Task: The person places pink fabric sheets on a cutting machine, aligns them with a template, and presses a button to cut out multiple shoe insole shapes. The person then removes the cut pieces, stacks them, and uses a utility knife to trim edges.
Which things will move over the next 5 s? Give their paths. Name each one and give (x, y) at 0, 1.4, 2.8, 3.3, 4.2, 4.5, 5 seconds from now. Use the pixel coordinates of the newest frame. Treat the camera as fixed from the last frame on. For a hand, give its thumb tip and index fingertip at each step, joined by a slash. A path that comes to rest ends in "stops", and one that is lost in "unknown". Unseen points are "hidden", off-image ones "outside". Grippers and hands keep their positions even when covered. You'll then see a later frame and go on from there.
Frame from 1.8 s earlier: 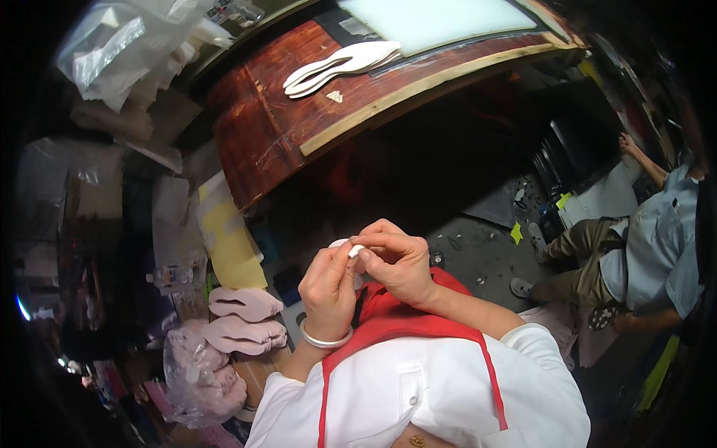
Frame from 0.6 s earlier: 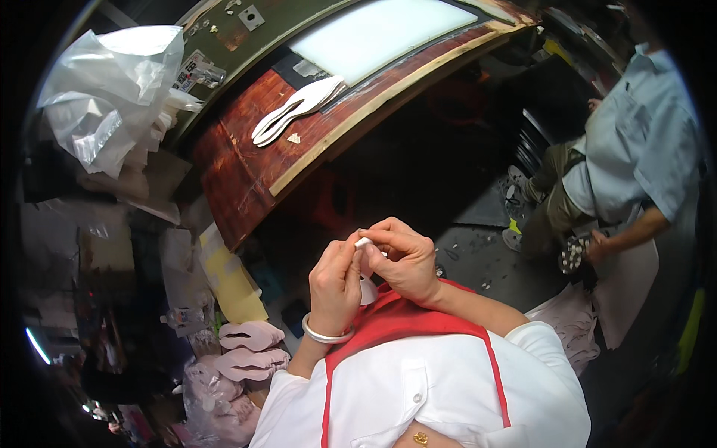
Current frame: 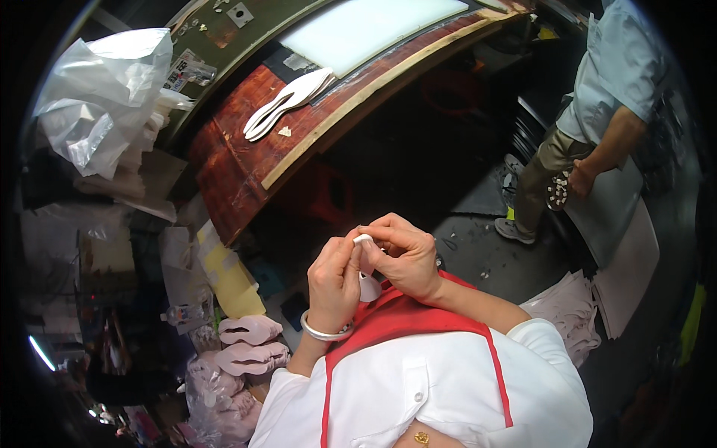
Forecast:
single pink forked fabric cutout: (366, 258) (365, 231) (359, 239) (359, 241) (348, 222) (343, 205) (280, 206)
left hand: (357, 248)/(360, 230) (356, 227)/(359, 203) (351, 230)/(351, 210) (349, 229)/(350, 210) (285, 176)/(275, 161) (320, 204)/(317, 194) (291, 216)/(287, 205)
right hand: (366, 245)/(358, 232) (366, 220)/(359, 211) (358, 229)/(350, 215) (357, 228)/(349, 213) (354, 213)/(343, 212) (341, 195)/(331, 192) (273, 148)/(275, 171)

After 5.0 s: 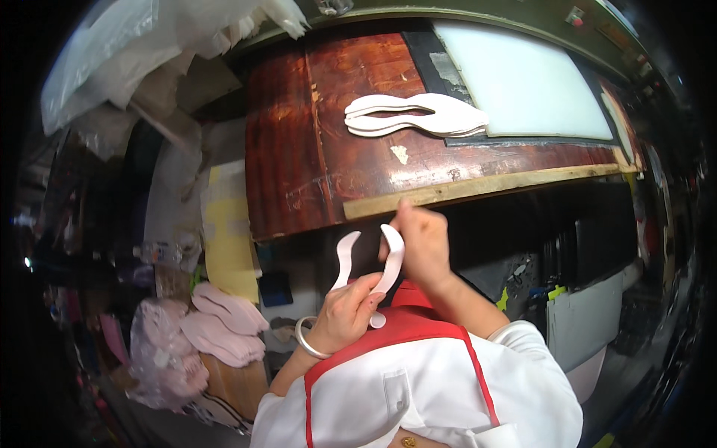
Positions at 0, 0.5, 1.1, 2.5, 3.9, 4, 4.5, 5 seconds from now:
single pink forked fabric cutout: (370, 271) (295, 192) (424, 117) (403, 121) hidden hidden hidden hidden
stack of pink fabric cutouts: (416, 115) (416, 115) (416, 115) (403, 117) (396, 108) (393, 109) (414, 87) (414, 87)
green-handled trimming tool with coiled cord: hidden hidden hidden hidden (200, 278) (189, 271) (227, 235) (324, 161)
left hand: (379, 294)/(380, 277) (304, 212)/(299, 196) (357, 117)/(364, 119) (305, 147)/(307, 141) (203, 254)/(194, 266) (196, 250)/(184, 261) (268, 215)/(260, 188) (321, 171)/(320, 131)
right hand: (402, 199)/(387, 228) (368, 222)/(354, 211) (463, 127)/(467, 138) (443, 123)/(439, 101) (412, 117)/(402, 99) (405, 117)/(395, 100) (262, 202)/(266, 160) (360, 146)/(371, 117)

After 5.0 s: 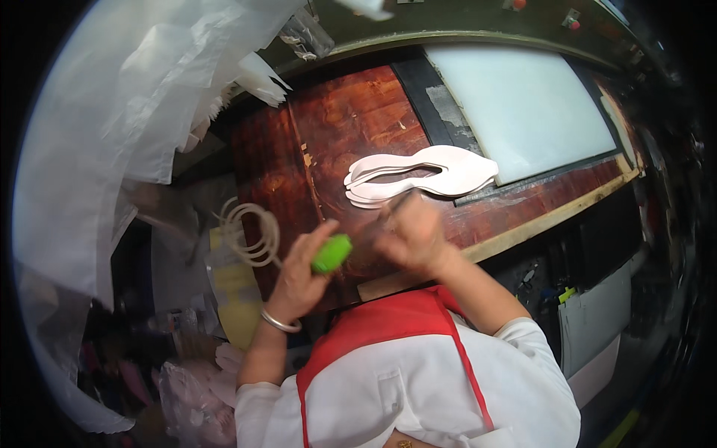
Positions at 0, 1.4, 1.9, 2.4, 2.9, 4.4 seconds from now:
stack of pink fabric cutouts: (421, 176) (421, 176) (421, 176) (421, 176) (421, 176) (446, 168)
green-handled trimming tool with coiled cord: (333, 253) (325, 229) (309, 237) (314, 239) (330, 242) hidden
left hand: (330, 261)/(323, 222) (317, 241)/(306, 232) (307, 248)/(294, 238) (312, 250)/(299, 240) (318, 249)/(304, 238) (427, 177)/(430, 147)
right hand: (369, 233)/(376, 198) (379, 190)/(372, 163) (372, 195)/(362, 174) (372, 196)/(363, 175) (374, 196)/(379, 156) (446, 192)/(458, 168)

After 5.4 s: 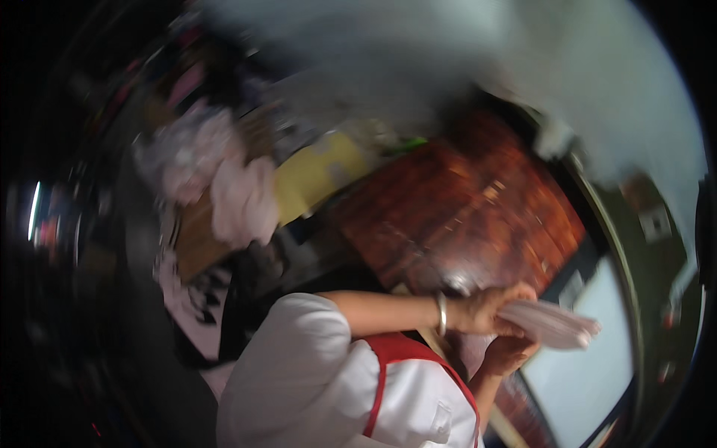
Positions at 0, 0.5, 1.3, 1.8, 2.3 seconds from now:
stack of pink fabric cutouts: (532, 325) (407, 249) (310, 239) (305, 233) (302, 242)
left hand: (517, 335)/(537, 298) (405, 269)/(412, 245) (278, 244)/(269, 229) (272, 245)/(269, 231) (277, 240)/(271, 229)
right hand: (540, 351)/(549, 314) (452, 283)/(510, 220) (315, 266)/(326, 260) (308, 252)/(320, 247) (305, 258)/(315, 255)

